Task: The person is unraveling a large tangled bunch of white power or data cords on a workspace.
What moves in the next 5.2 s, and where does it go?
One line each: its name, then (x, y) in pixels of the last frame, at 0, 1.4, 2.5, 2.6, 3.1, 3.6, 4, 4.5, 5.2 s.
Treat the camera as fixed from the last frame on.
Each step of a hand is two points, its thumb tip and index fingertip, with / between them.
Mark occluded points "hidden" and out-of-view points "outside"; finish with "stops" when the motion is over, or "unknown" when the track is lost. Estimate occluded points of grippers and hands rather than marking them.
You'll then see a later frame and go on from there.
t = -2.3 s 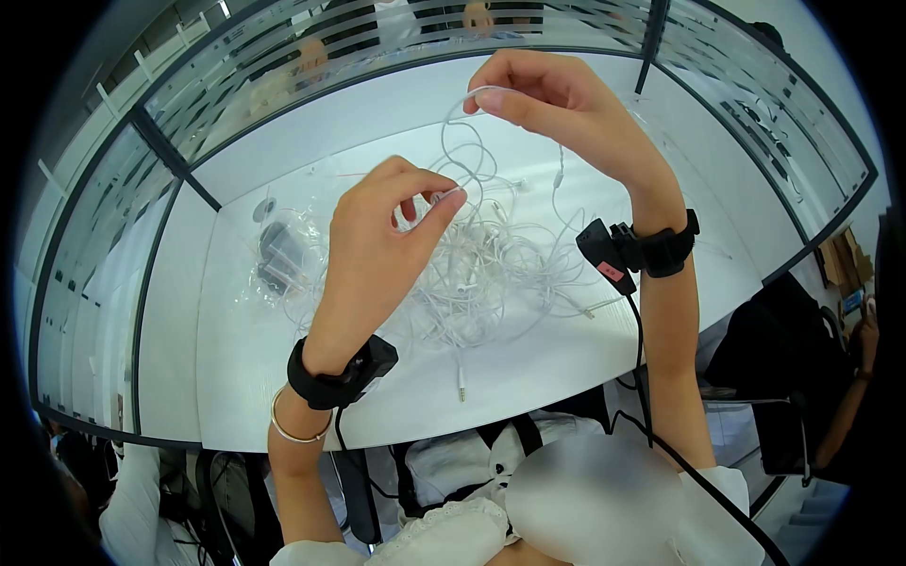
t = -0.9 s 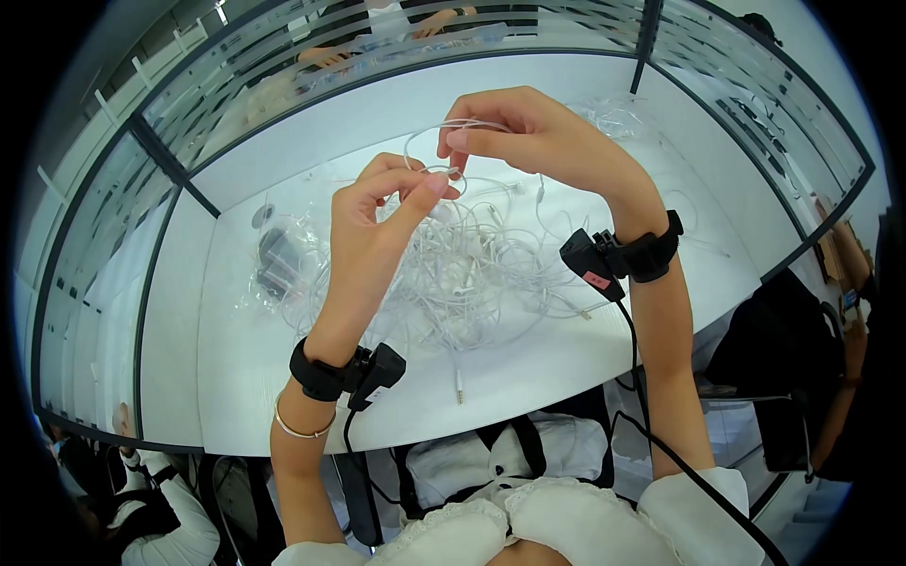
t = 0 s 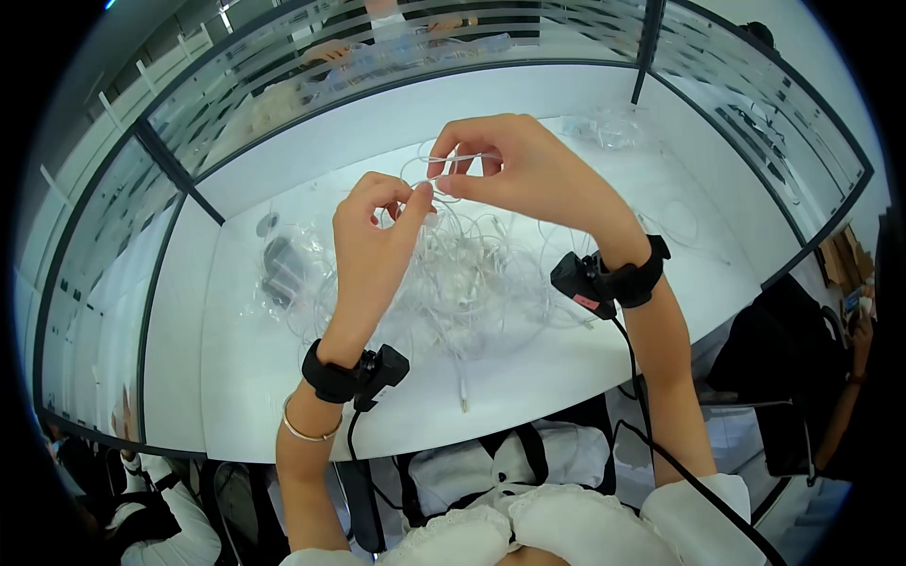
single white cord: (442, 160) (424, 169) (539, 60) (543, 57) (561, 54) (465, 105) (460, 107) (500, 94) (495, 41)
left hand: (427, 191)/(422, 210) (404, 178)/(383, 194) (319, 176)/(337, 188) (295, 169)/(317, 179) (253, 205)/(276, 197) (448, 239)/(450, 225) (461, 237)/(455, 226) (311, 148)/(318, 141) (415, 42)/(433, 77)
right hand: (447, 183)/(445, 171) (430, 181)/(440, 178) (556, 53)/(549, 51) (561, 49)/(554, 47) (581, 43)/(573, 40) (484, 84)/(477, 93) (484, 89)/(473, 96) (537, 121)/(514, 97) (606, 81)/(583, 56)

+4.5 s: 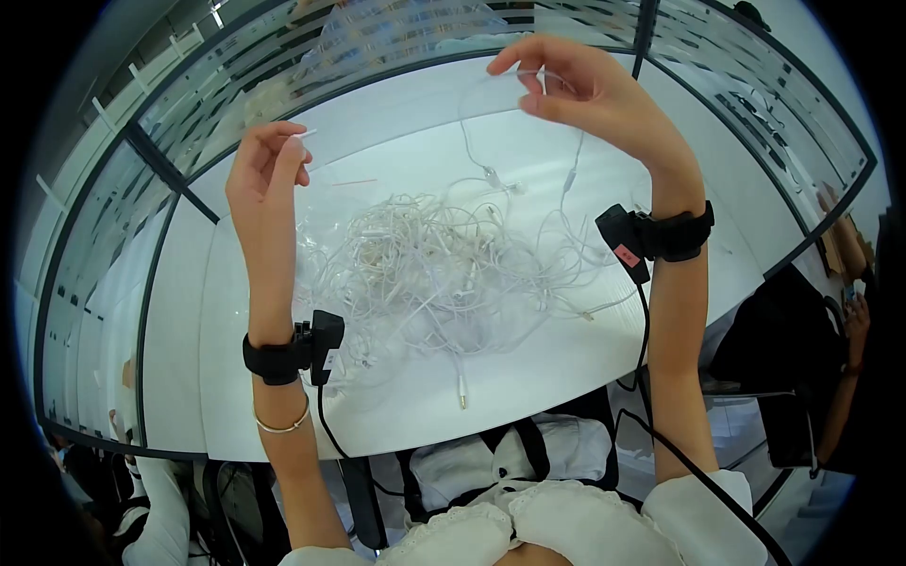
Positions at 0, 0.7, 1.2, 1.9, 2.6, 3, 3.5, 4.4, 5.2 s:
single white cord: (488, 78) (481, 23) outside (399, 71) (407, 114) (397, 74) (415, 72) (397, 67) (405, 134)
left hand: (294, 142)/(302, 135) (393, 26)/(414, 61) (151, 108)/(155, 155) (114, 219)/(120, 247) (131, 253)/(133, 281) (128, 175)/(139, 170) (229, 128)/(248, 123) (379, 93)/(397, 107) (367, 122)/(384, 149)
right hand: (528, 105)/(504, 80) (601, 62)/(576, 38) (700, 53)/(688, 73) (742, 96)/(732, 117) (713, 133)/(707, 146) (661, 37)/(659, 60) (611, 56)/(581, 88) (454, 27)/(429, 68) (424, 112)/(412, 175)

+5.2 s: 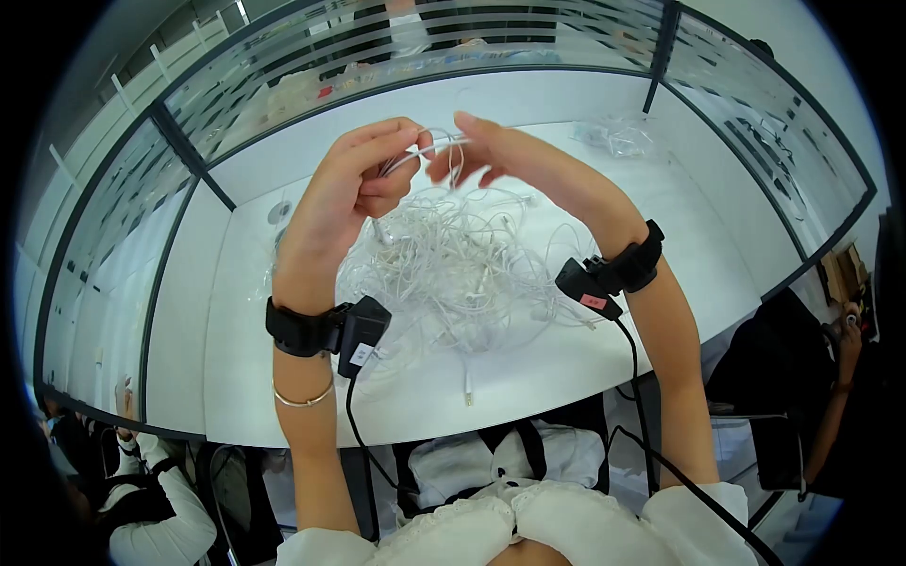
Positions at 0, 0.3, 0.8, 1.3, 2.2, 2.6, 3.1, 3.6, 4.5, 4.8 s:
single white cord: (439, 143) (439, 162) (447, 156) (423, 165) (383, 121) (442, 166) (501, 58) (403, 172) (456, 159) (473, 188)
left hand: (408, 129)/(421, 155) (414, 148)/(429, 183) (437, 140)/(445, 178) (399, 160)/(372, 201) (156, 184)/(153, 236) (287, 159)/(284, 214) (344, 162)/(347, 184) (374, 157)/(408, 163) (429, 163)/(410, 210) (429, 188)/(412, 237)
right hand: (457, 124)/(440, 181) (443, 134)/(439, 193) (446, 108)/(418, 142) (420, 181)/(407, 192) (604, 110)/(615, 137) (597, 170)/(631, 183) (585, 88)/(581, 105) (416, 175)/(421, 200) (462, 175)/(441, 140) (505, 207)/(478, 209)

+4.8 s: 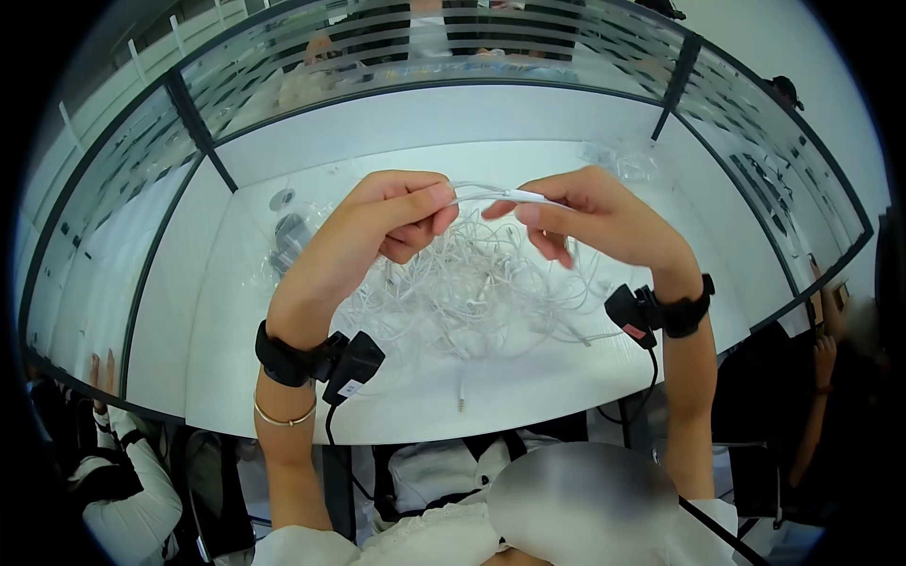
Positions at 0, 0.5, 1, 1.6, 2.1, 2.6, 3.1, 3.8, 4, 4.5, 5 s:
single white cord: (493, 192) (491, 162) (502, 165) (487, 187) (515, 177) (548, 178) (509, 190) (522, 188) (530, 182) (506, 189) (505, 176)
left hand: (452, 187)/(427, 234) (441, 169)/(429, 216) (461, 185)/(445, 235) (466, 184)/(438, 234) (489, 214)/(476, 254) (516, 229)/(498, 260) (445, 202)/(409, 244) (511, 211)/(497, 264) (506, 205)/(480, 250) (476, 196)/(453, 235) (475, 197)/(462, 238)
right hand: (522, 215)/(492, 215) (539, 161)/(500, 174) (561, 133)/(531, 144) (490, 205)/(465, 173) (552, 156)/(554, 199) (609, 124)/(610, 169) (581, 179)/(587, 220) (566, 130)/(551, 173) (578, 123)/(564, 162) (538, 177)/(500, 125) (570, 141)/(567, 176)

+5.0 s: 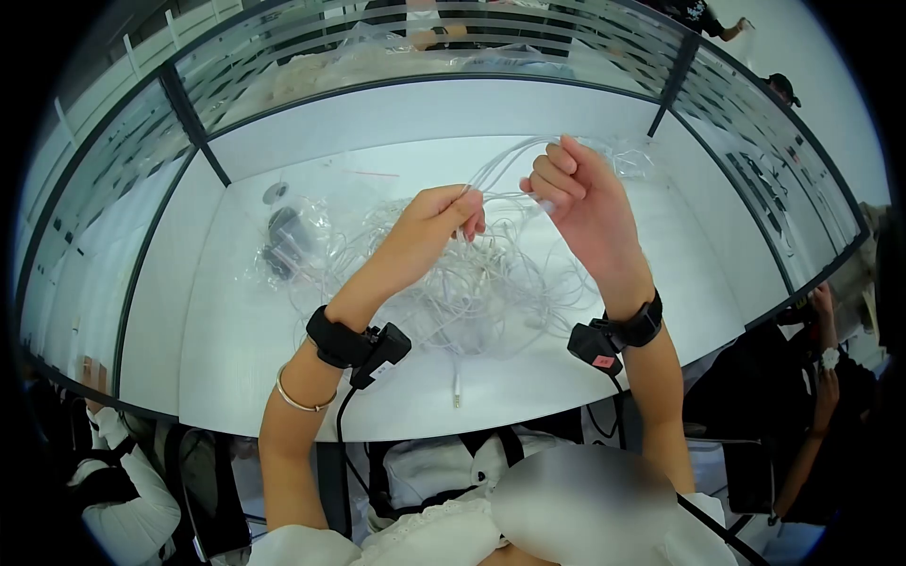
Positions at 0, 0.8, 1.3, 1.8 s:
single white cord: (510, 170) (488, 188) (498, 176) (495, 190)
left hand: (479, 190)/(464, 232) (493, 231)/(493, 196) (467, 179)/(468, 220) (474, 207)/(482, 229)
right hand: (576, 136)/(572, 171) (517, 177)/(512, 225) (531, 169)/(529, 210) (518, 187)/(516, 213)

